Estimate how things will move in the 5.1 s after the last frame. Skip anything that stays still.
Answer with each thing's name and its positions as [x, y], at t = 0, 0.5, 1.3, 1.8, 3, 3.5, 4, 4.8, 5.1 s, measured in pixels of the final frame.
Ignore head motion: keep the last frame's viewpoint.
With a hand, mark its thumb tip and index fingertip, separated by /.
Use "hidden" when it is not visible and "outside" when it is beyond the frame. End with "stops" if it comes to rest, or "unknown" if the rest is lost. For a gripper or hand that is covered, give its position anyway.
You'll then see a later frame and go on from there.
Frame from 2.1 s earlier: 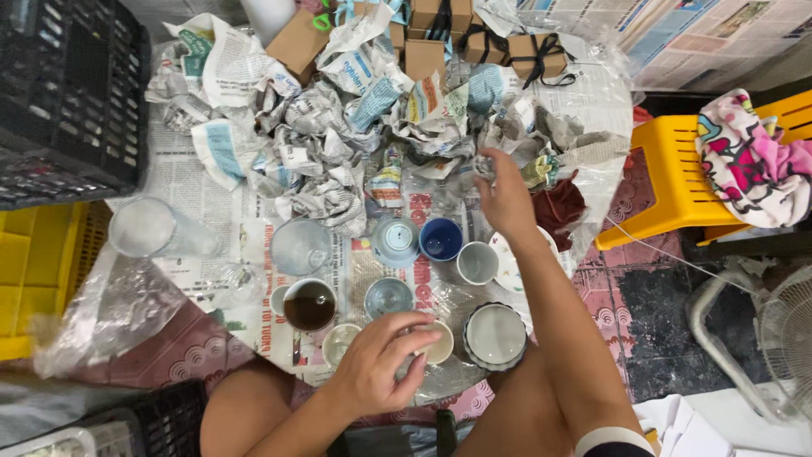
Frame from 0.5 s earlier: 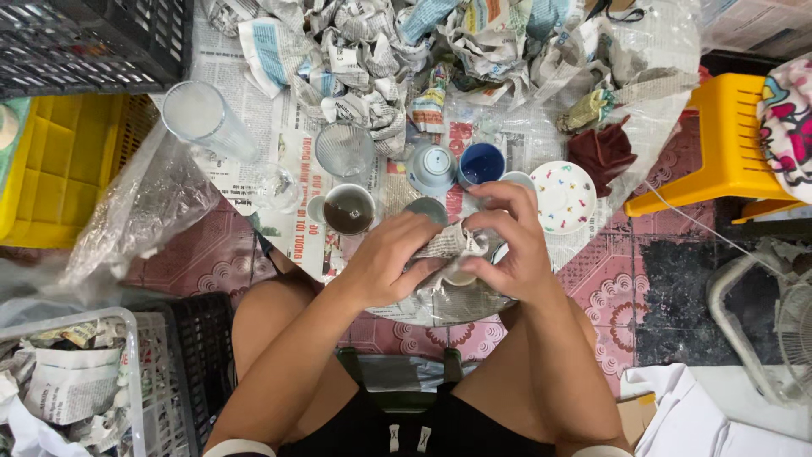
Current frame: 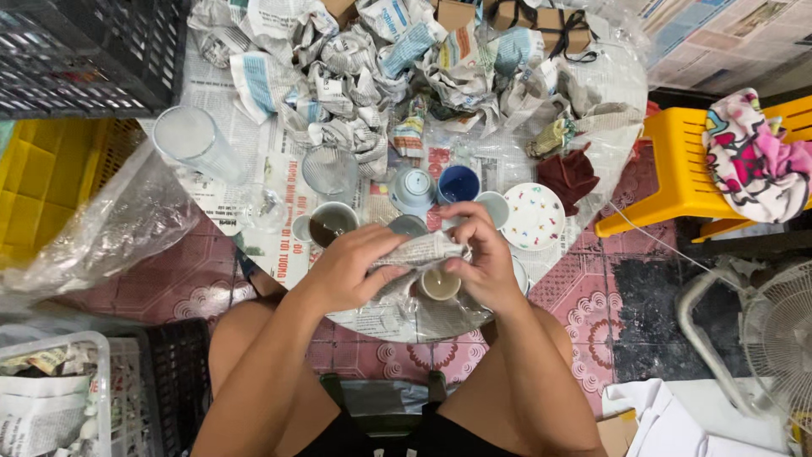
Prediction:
newspaper sheet with blue headline and photo: [421, 253] [429, 233] [458, 231] [556, 249] [507, 207] [453, 189] [386, 214] [417, 223] [429, 266]
left hand: [404, 273]/[408, 240] [418, 264]/[406, 226] [413, 255]/[412, 230] [437, 270]/[445, 249] [436, 292]/[450, 274] [400, 261]/[432, 257] [390, 255]/[402, 244] [369, 230]/[369, 222] [375, 251]/[378, 235]
right hand: [445, 265]/[462, 248] [435, 232]/[444, 200] [518, 213]/[497, 216] [644, 211]/[624, 194] [603, 200]/[589, 179] [519, 222]/[506, 201] [490, 204]/[505, 163] [465, 227]/[470, 217] [470, 249]/[471, 234]

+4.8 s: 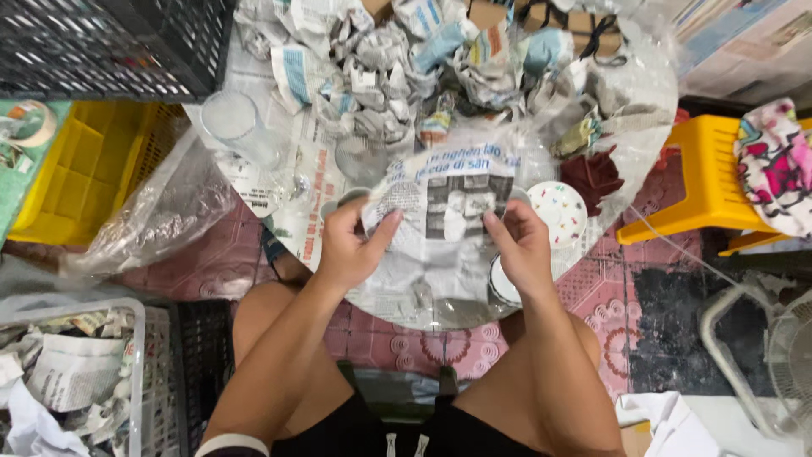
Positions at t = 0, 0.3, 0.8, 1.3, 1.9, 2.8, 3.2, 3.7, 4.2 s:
newspaper sheet with blue headline and photo: [441, 216] [452, 258] [448, 262] [458, 246] [454, 219] [445, 268] [439, 278] [439, 232] [431, 234]
left hand: [395, 219]/[396, 211] [400, 238]/[405, 223] [400, 231]/[402, 226] [410, 228]/[414, 226] [406, 225]/[409, 213] [432, 257]/[428, 245] [421, 260]/[412, 247] [412, 231]/[413, 218] [415, 241]/[423, 216]
right hand: [488, 223]/[494, 214] [493, 244]/[494, 229] [487, 234]/[498, 192] [512, 219]/[544, 186] [497, 222]/[500, 209] [468, 243]/[469, 224] [479, 236]/[476, 227] [494, 268]/[472, 211] [450, 256]/[444, 232]

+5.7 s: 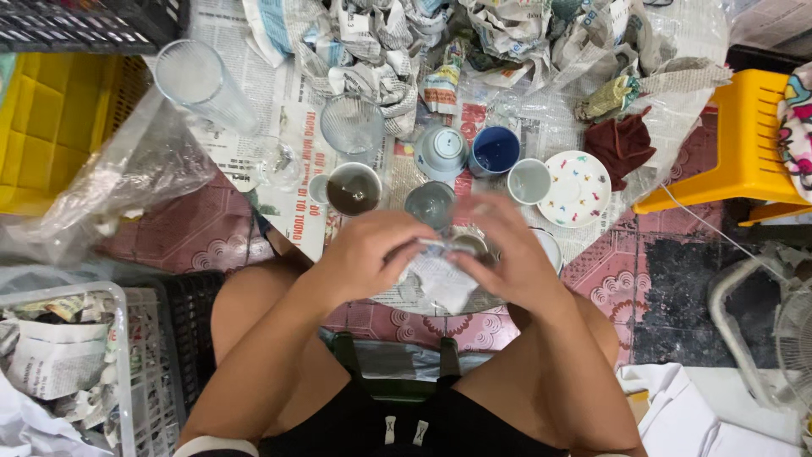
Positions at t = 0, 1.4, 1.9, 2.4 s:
newspaper sheet with blue headline and photo: [441, 273] [436, 224] [441, 250] [428, 221]
left hand: [426, 245]/[436, 236] [386, 232]/[397, 226] [425, 251]/[422, 237] [395, 219]/[411, 219]
right hand: [455, 256]/[465, 214] [453, 225]/[451, 210] [455, 229]/[456, 207] [461, 214]/[447, 203]

